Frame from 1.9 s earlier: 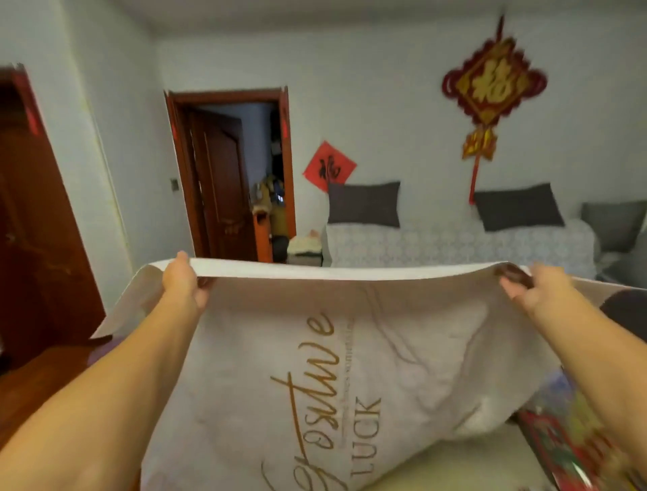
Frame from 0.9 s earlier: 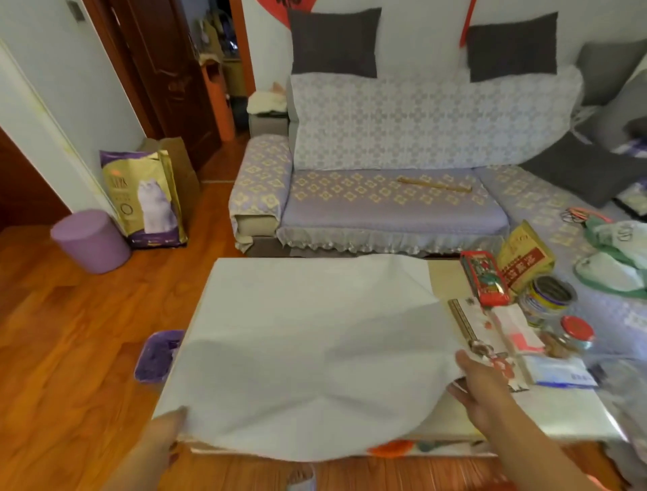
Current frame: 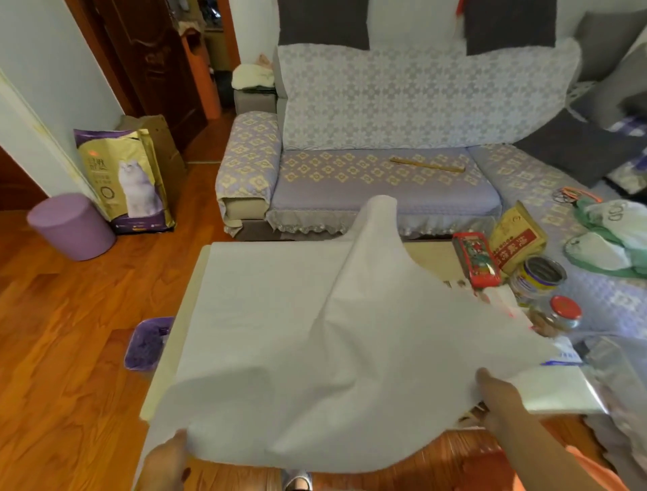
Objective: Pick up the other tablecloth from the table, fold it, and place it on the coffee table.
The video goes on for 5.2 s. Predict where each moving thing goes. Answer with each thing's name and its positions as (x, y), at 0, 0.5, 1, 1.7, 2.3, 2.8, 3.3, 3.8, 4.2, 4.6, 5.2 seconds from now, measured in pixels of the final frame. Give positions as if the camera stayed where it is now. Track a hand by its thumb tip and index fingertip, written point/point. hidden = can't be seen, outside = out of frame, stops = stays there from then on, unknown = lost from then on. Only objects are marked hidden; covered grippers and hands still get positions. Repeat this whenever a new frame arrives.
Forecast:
white marble-print tablecloth with gold lettering: (334, 349) (326, 348) (316, 347) (310, 312) (310, 321) (308, 312) (305, 298) (305, 294) (303, 294) (303, 295) (296, 296)

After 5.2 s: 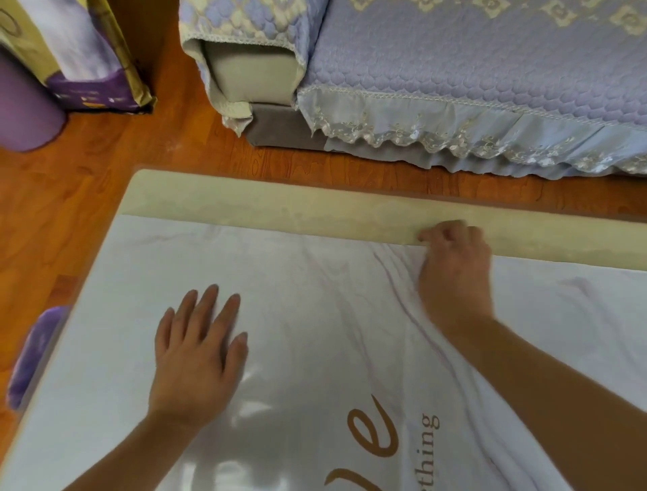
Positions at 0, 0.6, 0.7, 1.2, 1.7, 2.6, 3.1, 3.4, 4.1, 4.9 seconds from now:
white marble-print tablecloth with gold lettering: (354, 380) (274, 384) (272, 381) (306, 389) (405, 400) (490, 423) (497, 431) (494, 429) (505, 432) (451, 488)
left hand: (236, 335)/(229, 303) (235, 337)/(231, 299) (234, 341)/(232, 301) (229, 342)/(227, 301) (373, 384)/(369, 337) (449, 405)/(426, 350) (448, 404)/(426, 350) (457, 404)/(442, 350) (454, 404)/(438, 349) (459, 397)/(446, 344)
right hand: (446, 265)/(430, 243) (293, 279)/(306, 251) (289, 279)/(306, 251) (350, 301)/(358, 263) (444, 292)/(454, 255) outside outside outside outside outside/(484, 468)

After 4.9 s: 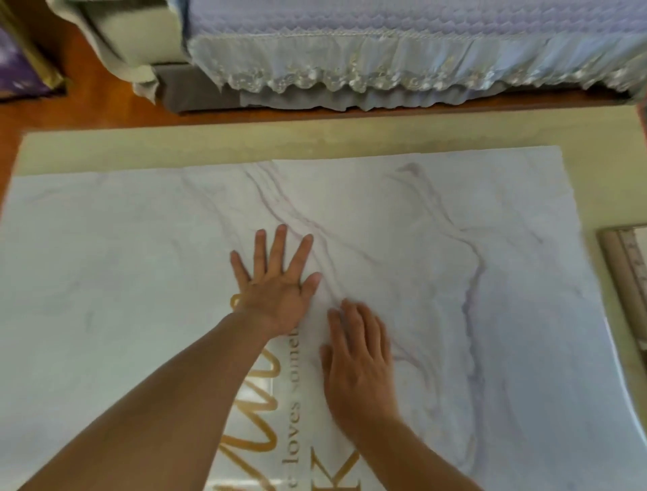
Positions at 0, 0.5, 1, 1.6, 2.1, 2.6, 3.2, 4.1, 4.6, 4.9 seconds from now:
white marble-print tablecloth with gold lettering: (308, 334) (218, 330) (125, 344) (109, 345) (99, 353) (121, 355) (146, 344) (129, 355) (195, 337) (244, 332)
left hand: (316, 271)/(305, 234) (84, 478)/(90, 425) (66, 444)/(61, 395) outside/(15, 414) (3, 490)/(6, 413) (15, 482)/(1, 404) (14, 478)/(7, 406) outside outside/(85, 488) outside/(82, 490)
right hand: (328, 349)/(335, 317) (321, 349)/(342, 319) (79, 437)/(104, 398) (86, 434)/(112, 395) outside/(47, 489) outside/(66, 467) (94, 490)/(146, 460) outside/(156, 456) outside/(247, 463) outside/(343, 470)

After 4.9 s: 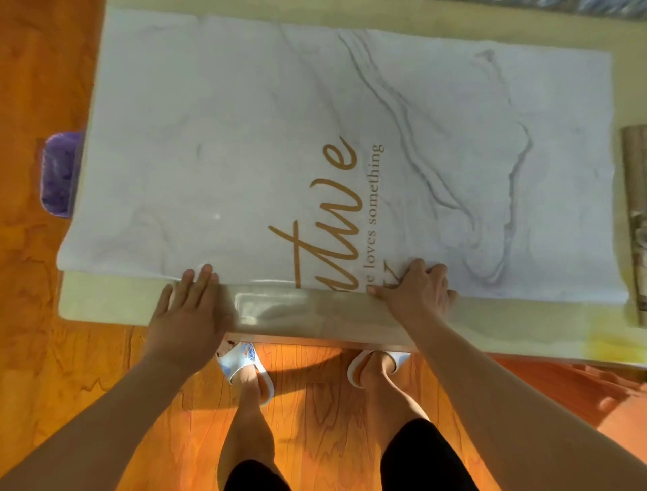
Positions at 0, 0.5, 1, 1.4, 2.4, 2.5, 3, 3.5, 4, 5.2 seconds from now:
white marble-print tablecloth with gold lettering: (344, 167) (362, 157) (380, 163) (393, 167) (418, 172) (422, 168) (399, 168) (385, 166) (370, 164) (172, 172)
left hand: (221, 315)/(205, 277) (333, 331)/(343, 281) (327, 335)/(336, 289) (326, 337)/(337, 287) (348, 355)/(352, 291) (360, 342)/(364, 282) (368, 327)/(372, 278) (353, 322)/(356, 269) (348, 335)/(345, 279) (94, 301)/(95, 252)
right hand: (369, 286)/(408, 275) (391, 286)/(429, 273) (506, 293)/(551, 289) (548, 296)/(589, 289) (595, 299)/(614, 314) (604, 294)/(616, 316) (599, 268)/(585, 276) (590, 292)/(578, 289) outside (132, 276)/(126, 261)

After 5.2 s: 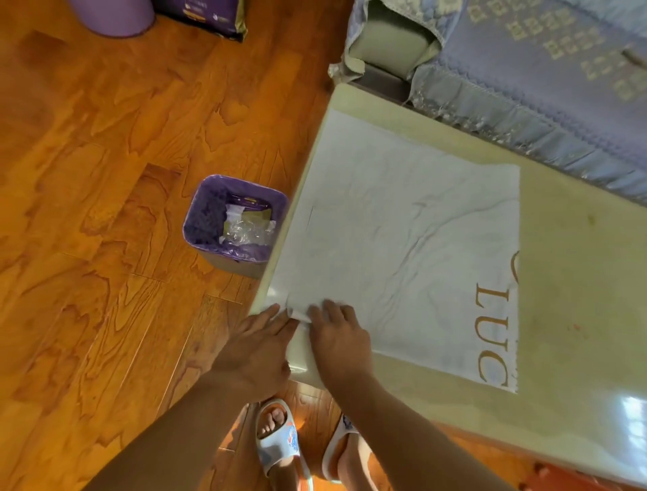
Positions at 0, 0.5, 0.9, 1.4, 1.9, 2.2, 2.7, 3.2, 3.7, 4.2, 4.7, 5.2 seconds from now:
white marble-print tablecloth with gold lettering: (404, 253) (405, 253) (403, 251) (409, 249) (423, 239) (418, 222) (401, 203) (400, 208) (399, 215) (396, 219) (395, 219) (416, 238)
left hand: (291, 352)/(301, 303) (270, 356)/(280, 309) (269, 352)/(280, 310) (265, 338)/(275, 311) (301, 269)/(293, 276) (324, 191)/(327, 193) (337, 141)/(330, 150) (326, 144)/(325, 149) (324, 139)/(323, 151) (324, 140)/(321, 142) (327, 232)/(351, 208) (341, 249)/(351, 227)
right hand: (318, 332)/(316, 316) (329, 324)/(322, 297) (318, 333)/(309, 305) (305, 336)/(306, 308) (339, 283)/(327, 273) (345, 256)/(334, 242) (301, 201)/(336, 200) (305, 214)/(326, 204) (312, 247)/(332, 224) (316, 257)/(342, 229) (343, 259)/(353, 235) (492, 337)/(506, 339)

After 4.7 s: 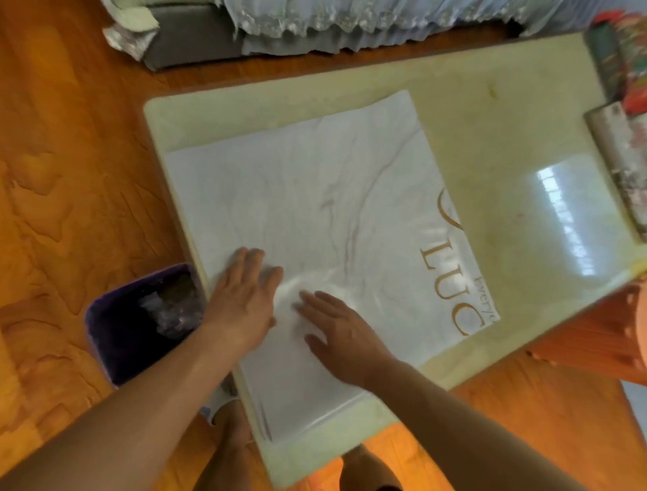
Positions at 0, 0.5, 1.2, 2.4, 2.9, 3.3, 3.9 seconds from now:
white marble-print tablecloth with gold lettering: (329, 248) (359, 250) (363, 247) (366, 253) (364, 252) (362, 253) (346, 249)
left hand: (272, 310)/(276, 262) (300, 325)/(292, 291) (344, 383)/(286, 407) (273, 427)/(263, 425) (284, 430)/(261, 421) (356, 379)/(322, 354) (355, 380)/(321, 351)
right hand: (309, 337)/(300, 300) (468, 290)/(477, 275) (466, 293)/(477, 275) (468, 296)/(479, 268) (462, 296)/(474, 267) (457, 298)/(477, 266) (424, 329)/(423, 290)

